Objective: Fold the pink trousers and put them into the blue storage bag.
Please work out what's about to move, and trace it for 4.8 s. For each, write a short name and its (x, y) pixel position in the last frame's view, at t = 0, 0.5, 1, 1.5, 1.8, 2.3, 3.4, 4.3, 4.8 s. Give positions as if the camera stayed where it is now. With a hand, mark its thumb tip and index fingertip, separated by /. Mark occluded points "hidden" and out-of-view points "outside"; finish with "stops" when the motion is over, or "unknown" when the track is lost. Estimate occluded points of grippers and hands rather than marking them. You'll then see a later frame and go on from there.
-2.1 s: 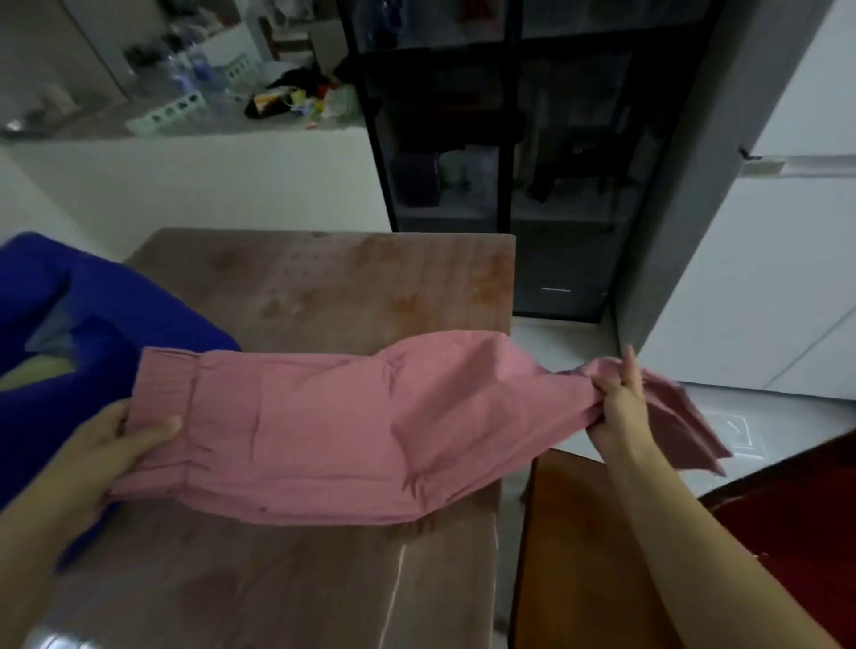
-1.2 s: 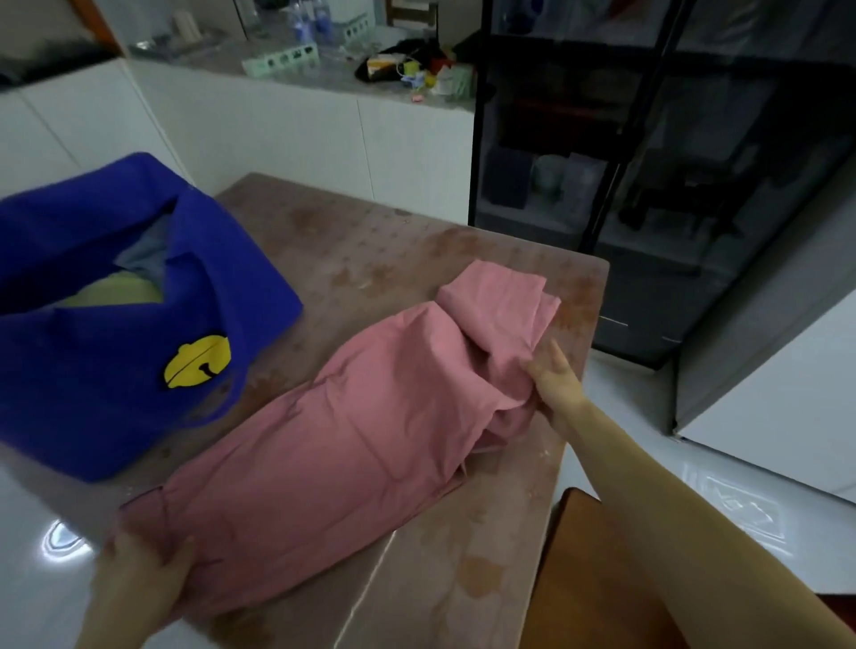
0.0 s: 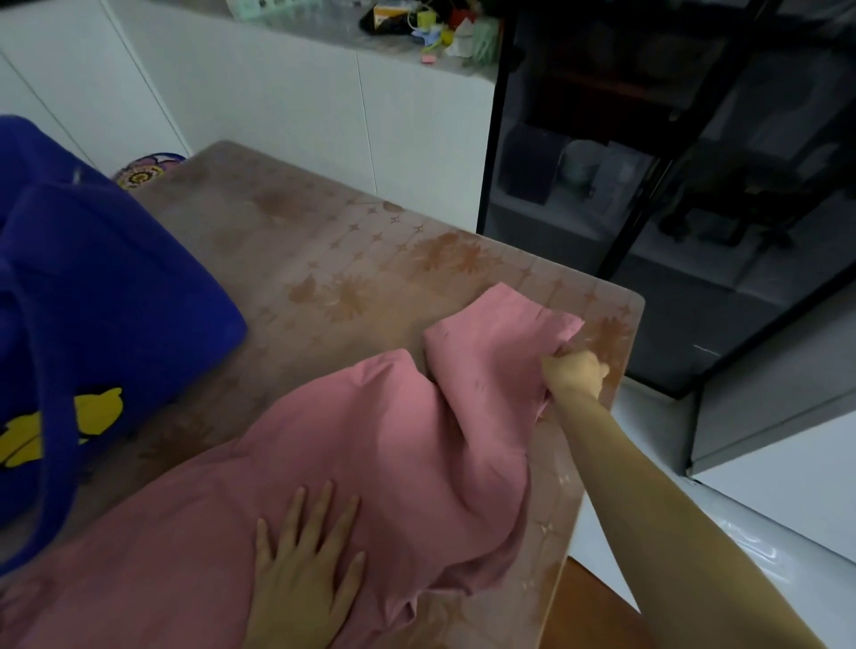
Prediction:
pink trousers: (341, 462) (360, 465) (361, 470) (313, 530) (297, 528) (312, 524) (330, 518) (264, 550) (216, 598)
left hand: (360, 547)/(351, 515) (360, 542)/(350, 513) (360, 564)/(355, 512) (313, 474)/(332, 483) (267, 485)/(261, 477) (311, 512)/(311, 505) (345, 516)/(323, 468) (266, 497)/(304, 492) (105, 627)/(75, 581)
right hand: (552, 360)/(553, 360) (677, 327)/(674, 334) (669, 245)/(671, 237) (383, 630)/(366, 570) (482, 509)/(519, 428) (576, 511)/(558, 466) (514, 430)/(547, 439) (258, 613)/(281, 562) outside/(297, 546)

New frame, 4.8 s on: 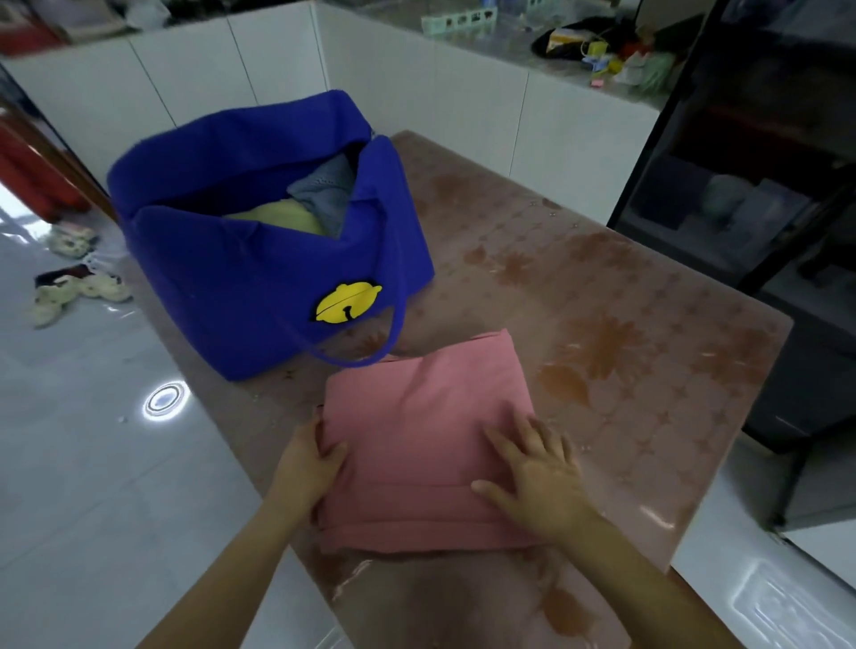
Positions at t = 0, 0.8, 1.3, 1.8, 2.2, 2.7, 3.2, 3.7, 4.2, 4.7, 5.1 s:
pink trousers: (425, 448) (519, 501) (524, 504) (551, 489) (610, 500) (590, 507) (602, 558) (603, 589) (544, 517) (349, 124) (270, 173)
left hand: (346, 447)/(321, 415) (436, 467)/(390, 432) (449, 492)/(437, 443) (494, 479)/(468, 387) (638, 527)/(623, 450) (626, 572)/(611, 497) (584, 564)/(550, 491) (573, 617)/(504, 574) (472, 520)/(451, 477) (250, 68)/(226, 61) (209, 147)/(201, 150)
right hand: (468, 482)/(484, 431) (619, 524)/(639, 495) (473, 547)/(490, 442) (518, 533)/(520, 480) (616, 480)/(619, 499) (603, 481)/(652, 454) (636, 503)/(657, 488) (629, 528)/(640, 450) (595, 502)/(613, 478) (398, 78)/(458, 95) (307, 144)/(351, 145)

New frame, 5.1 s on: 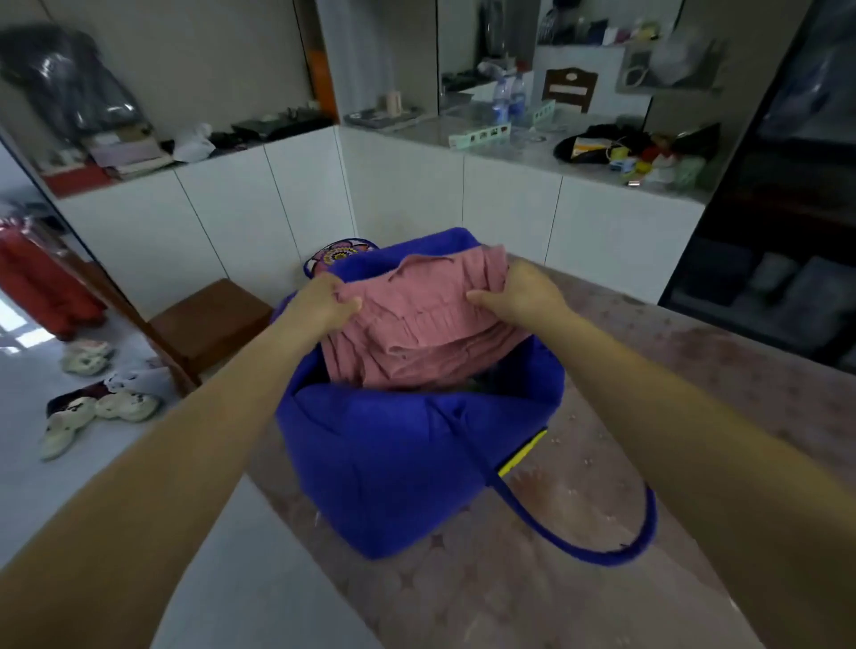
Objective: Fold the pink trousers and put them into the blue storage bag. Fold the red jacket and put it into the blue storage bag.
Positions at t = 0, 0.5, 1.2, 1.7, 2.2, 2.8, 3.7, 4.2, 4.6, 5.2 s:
pink trousers: (421, 321) (393, 362) (433, 364) hidden hidden hidden hidden hidden (471, 364) (471, 364)
left hand: (358, 301)/(353, 306) (346, 372)/(325, 336) (450, 341)/(434, 326) outside unknown
right hand: (465, 290)/(499, 284) (422, 356)/(438, 309) (441, 361)/(437, 321) outside unknown

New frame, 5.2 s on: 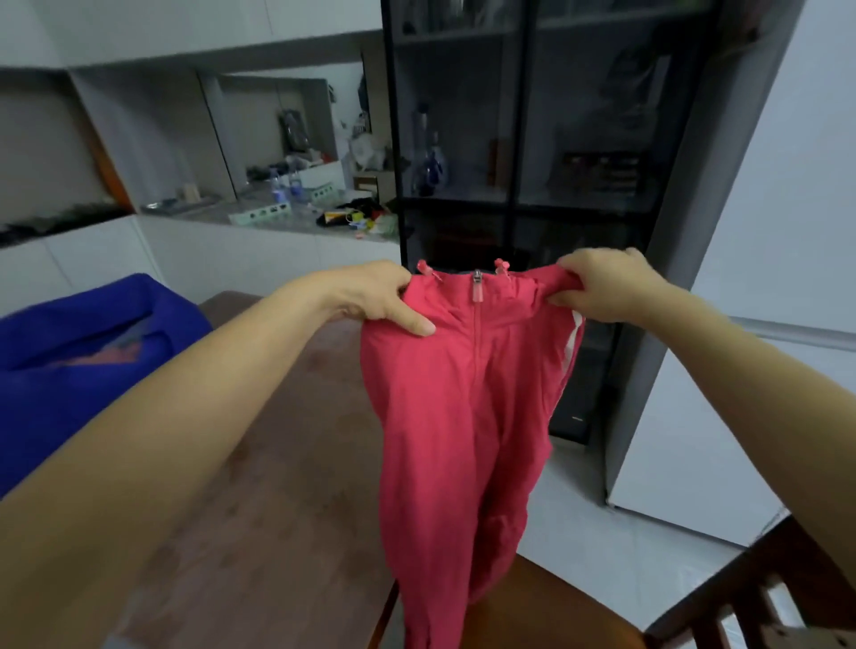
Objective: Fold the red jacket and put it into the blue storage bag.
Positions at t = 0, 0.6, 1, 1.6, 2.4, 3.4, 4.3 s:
red jacket with white stripes: (461, 428) (460, 292) (440, 321) (338, 352) (333, 390) (332, 439) (339, 453)
left hand: (437, 333)/(425, 320) (357, 75)/(311, 99) (282, 108)/(276, 111) (154, 114)/(170, 87) (284, 352)/(270, 301) (295, 495)/(269, 443) (293, 520)/(281, 471)
right hand: (548, 296)/(562, 286) (576, 54)/(599, 55) (566, 83)/(571, 81) (452, 104)/(443, 86) (343, 338)/(358, 302) (416, 448)/(426, 425) (465, 434)/(482, 434)

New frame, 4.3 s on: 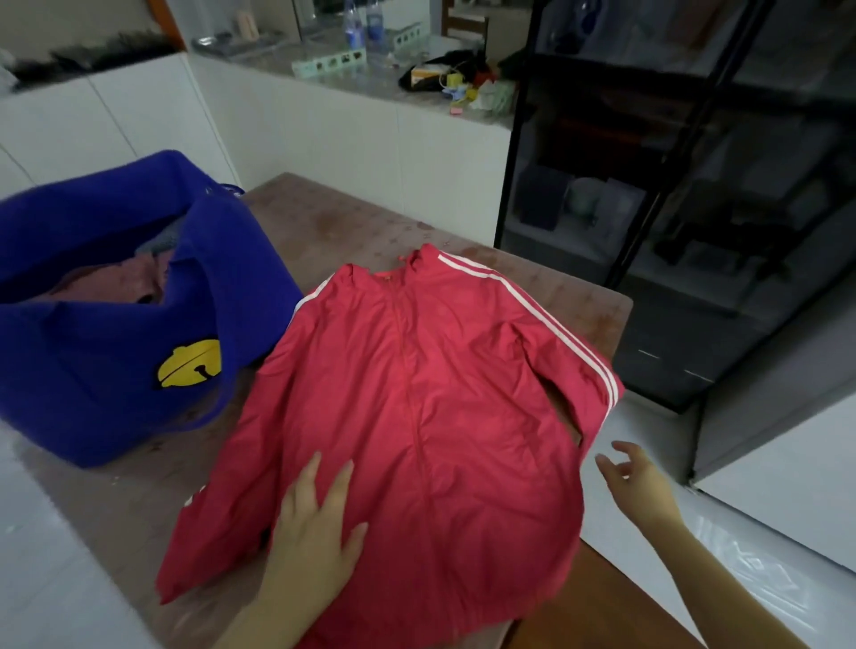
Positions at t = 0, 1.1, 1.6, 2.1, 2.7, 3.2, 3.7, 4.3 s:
red jacket with white stripes: (421, 448) (450, 364) (449, 369) (464, 360) (456, 379) (410, 373) (421, 394) (419, 404)
left hand: (363, 543)/(350, 472) (612, 371)/(618, 369) (613, 321)/(624, 311) (613, 402)/(592, 384) (494, 284)/(489, 291) (332, 256)/(333, 248) (318, 395)/(306, 376) (279, 426)/(263, 405)
right hand: (596, 455)/(614, 451) (659, 418)/(653, 413) (632, 409)/(621, 406) (731, 342)/(733, 332) (471, 332)/(468, 307) (502, 351)/(535, 320) (551, 347)/(561, 338) (483, 357)/(489, 332)

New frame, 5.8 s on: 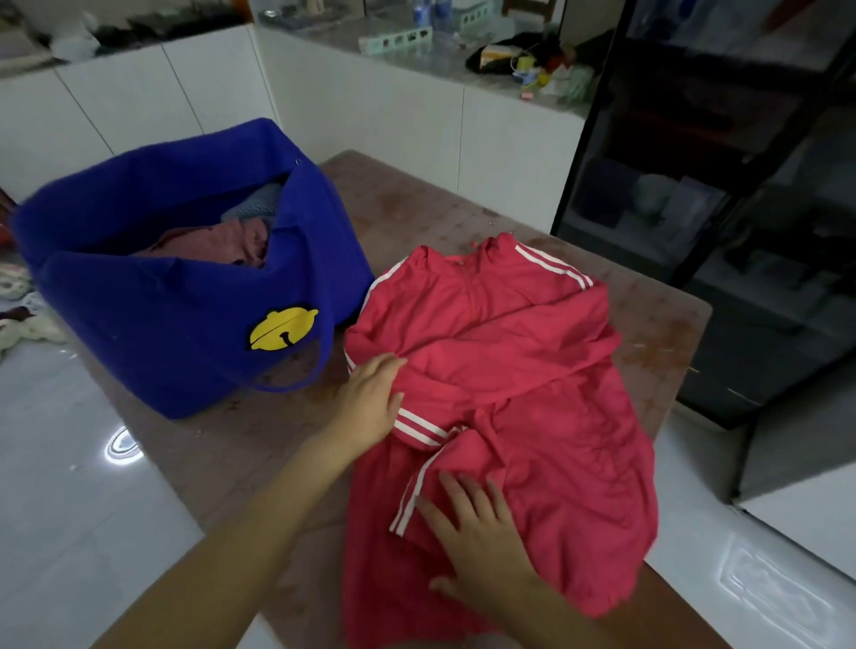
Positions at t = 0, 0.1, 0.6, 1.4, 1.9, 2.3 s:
red jacket with white stripes: (495, 422) (495, 421) (499, 409) (490, 409) (488, 408) (492, 401)
left hand: (396, 391)/(402, 353) (375, 374)/(395, 333) (370, 377)/(389, 330) (365, 280)/(366, 282) (419, 436)/(413, 418) (399, 412)/(393, 415)
right hand: (430, 609)/(427, 516) (459, 551)/(452, 506) (669, 400)/(663, 394) (637, 471)/(648, 486) (616, 455)/(645, 462) (610, 405)/(645, 399)

